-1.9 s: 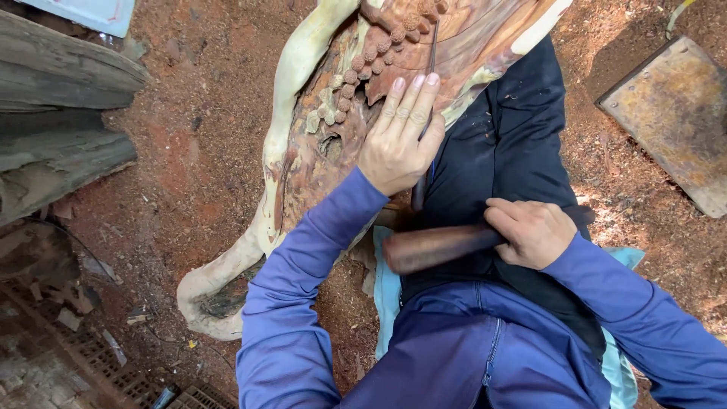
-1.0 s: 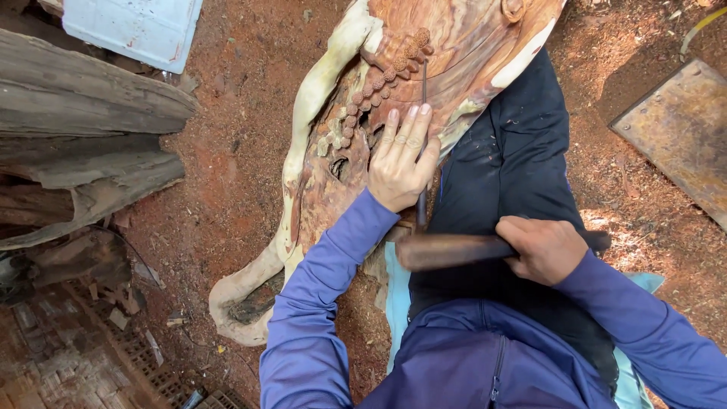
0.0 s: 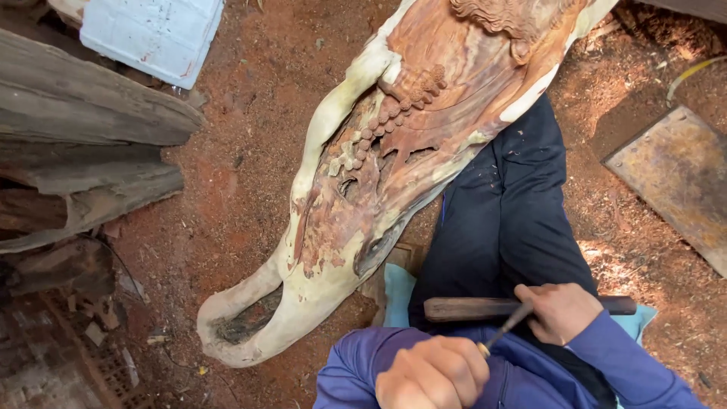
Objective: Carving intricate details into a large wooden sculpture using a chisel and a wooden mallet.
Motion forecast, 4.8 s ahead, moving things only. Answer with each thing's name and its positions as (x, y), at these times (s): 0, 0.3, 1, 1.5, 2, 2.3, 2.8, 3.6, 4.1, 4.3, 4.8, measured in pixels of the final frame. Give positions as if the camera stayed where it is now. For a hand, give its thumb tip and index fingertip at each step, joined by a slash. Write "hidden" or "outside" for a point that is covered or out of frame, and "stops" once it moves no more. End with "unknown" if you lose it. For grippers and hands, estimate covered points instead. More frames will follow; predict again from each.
dark-handled carving chisel: (477, 354) (452, 327) (450, 192) (443, 174) (443, 170) (438, 169) (441, 170) (467, 165) (463, 163) (460, 163) (457, 165)
wooden club mallet: (527, 307) (524, 302) (520, 297) (520, 297) (520, 297) (520, 298) (518, 270) (558, 245) (558, 244) (557, 246) (557, 252)
left hand: outside (445, 380)/(445, 391) (492, 238)/(462, 224) (485, 206)/(452, 199) (484, 209)/(450, 197) (482, 210)/(446, 197) (484, 203)/(449, 195) (521, 188)/(478, 185) (515, 192)/(474, 186) (512, 194)/(472, 188) (508, 196)/(467, 188)
right hand: (534, 320)/(531, 306) (526, 318)/(524, 300) (522, 310)/(522, 294) (523, 307)/(524, 294) (523, 307)/(524, 293) (524, 310)/(528, 295) (529, 274)/(525, 260) (560, 251)/(571, 235) (560, 254)/(565, 240) (555, 256)/(567, 243) (558, 256)/(571, 245)

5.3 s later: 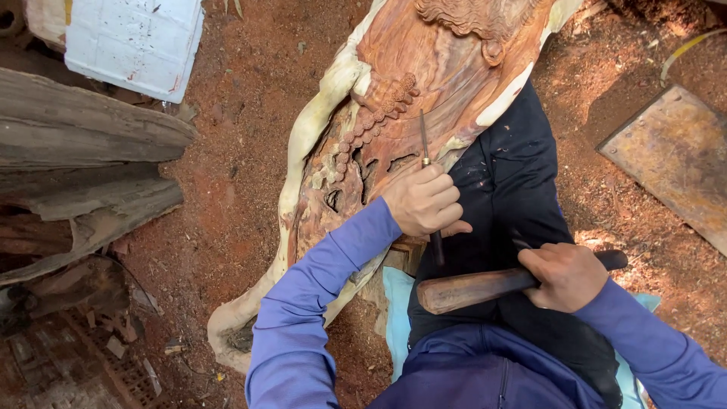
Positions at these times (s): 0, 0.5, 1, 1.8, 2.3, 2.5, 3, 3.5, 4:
dark-handled carving chisel: (431, 187) (423, 180) (421, 177) (426, 184) (421, 178) (427, 178) (434, 174) (434, 173) (427, 171)
wooden club mallet: (521, 278) (523, 283) (526, 282) (530, 269) (527, 271) (531, 268) (552, 246) (551, 248) (551, 242)
left hand: (477, 227)/(441, 212) (467, 214)/(437, 205) (466, 215)/(433, 206) (472, 220)/(436, 210) (466, 215)/(434, 205) (475, 204)/(445, 202) (483, 194)/(451, 198) (484, 195)/(452, 197) (474, 195)/(445, 196)
right hand: (534, 285)/(538, 271) (529, 293)/(538, 275) (535, 290)/(541, 274) (544, 266)/(539, 253) (543, 273)/(544, 260) (539, 267)/(537, 250) (555, 236)/(560, 231) (555, 250)/(562, 236) (560, 247)/(566, 236)

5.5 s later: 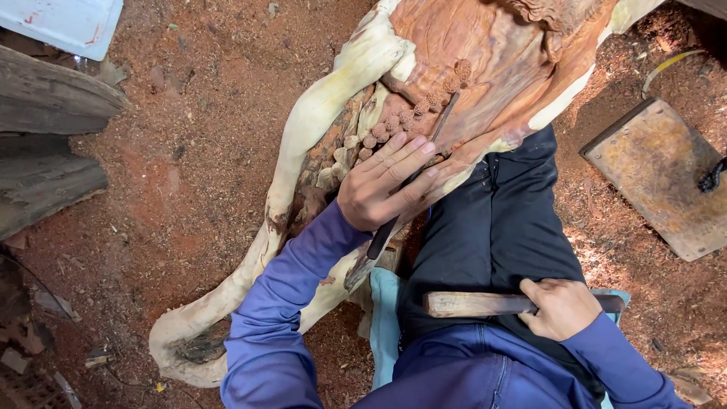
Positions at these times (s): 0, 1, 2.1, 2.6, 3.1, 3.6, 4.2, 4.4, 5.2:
dark-handled carving chisel: (413, 176) (415, 180) (467, 197) (489, 198) (485, 189) (498, 192) (486, 194) (479, 191) (469, 190)
wooden club mallet: (524, 304) (505, 306) (494, 315) (499, 295) (508, 298) (519, 301) (514, 286) (513, 281) (517, 288)
left hand: (428, 182)/(437, 170) (435, 186)/(439, 171) (470, 171)/(486, 167) (509, 182)/(514, 168) (541, 235)/(497, 241) (551, 233)/(507, 241) (532, 220)/(492, 216) (519, 203)/(487, 201) (504, 222)/(477, 206)
right hand: (525, 310)/(536, 298) (509, 309)/(518, 302) (501, 305)/(495, 291) (504, 289)/(513, 283) (511, 288)/(522, 287) (521, 284)/(535, 286) (514, 282)/(532, 278) (513, 278)/(532, 274) (532, 303)/(532, 292)

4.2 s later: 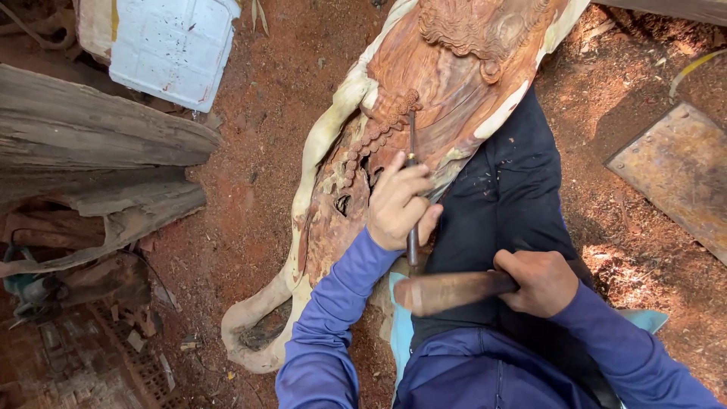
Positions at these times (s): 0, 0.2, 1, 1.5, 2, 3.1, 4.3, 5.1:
wooden club mallet: (492, 284) (493, 280) (508, 292) (503, 314) (499, 282) (493, 273) (496, 284) (505, 271)
left hand: (442, 207)/(426, 207) (445, 196)/(430, 198) (436, 213)/(430, 204) (434, 207)/(429, 202) (435, 202)/(429, 203) (429, 198)/(426, 199) (436, 200)/(427, 204) (448, 199)/(437, 202)
right hand: (494, 281)/(508, 277) (495, 278)/(510, 274) (523, 308)/(521, 295) (515, 302)/(517, 296) (531, 278)/(524, 266) (523, 276)/(520, 265) (526, 274)/(514, 263) (531, 265)/(523, 255)

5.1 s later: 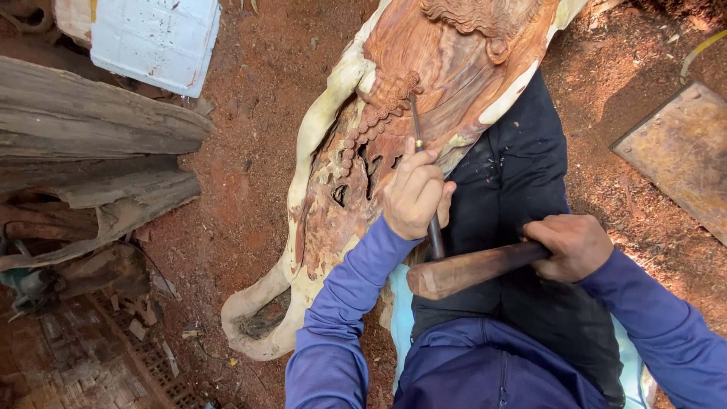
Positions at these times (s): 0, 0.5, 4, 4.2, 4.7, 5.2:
dark-handled carving chisel: (425, 176) (420, 175) (444, 297) (451, 293) (484, 194) (564, 62)
wooden club mallet: (509, 259) (505, 266) (513, 309) (519, 310) (624, 231) outside
left hand: (455, 189)/(443, 190) (442, 192)/(430, 194) (488, 331)/(464, 308) (489, 332)/(471, 298) (495, 179)/(538, 160) (595, 45)/(627, 5)
right hand: (536, 253)/(528, 243) (532, 257)/(524, 248) (636, 268)/(629, 256) (532, 305)/(527, 290) (617, 264)/(634, 236) (641, 158)/(662, 162)

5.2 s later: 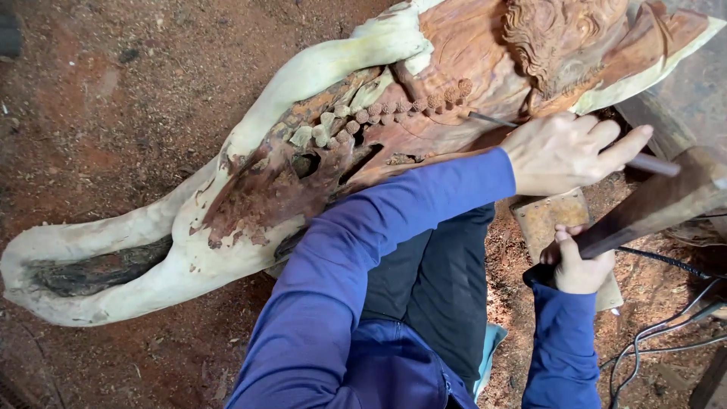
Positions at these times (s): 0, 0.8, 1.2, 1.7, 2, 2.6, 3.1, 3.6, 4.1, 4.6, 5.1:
wooden club mallet: (636, 216) (634, 213) (634, 225) (623, 224) (611, 218) (615, 221) (630, 242) (617, 232) (624, 239) (624, 241) (606, 234)
left hand: (600, 140)/(645, 126) (595, 135)/(625, 127) (598, 136)/(628, 136) (602, 144)/(621, 135) (592, 148)/(615, 137) (598, 146)/(615, 141) (618, 150)/(625, 134) (612, 160)/(632, 151) (615, 163)/(622, 143) (618, 166)/(621, 143) (625, 174)/(615, 141)
right hand: (559, 231)/(571, 239) (568, 227)/(577, 229) (566, 231)/(578, 236) (557, 228)/(569, 230) (546, 229)/(556, 233) (550, 232)/(560, 236) (576, 234)/(585, 238) (554, 235)/(568, 240) (564, 236)/(577, 241) (570, 236)/(579, 241) (555, 230)/(566, 233)

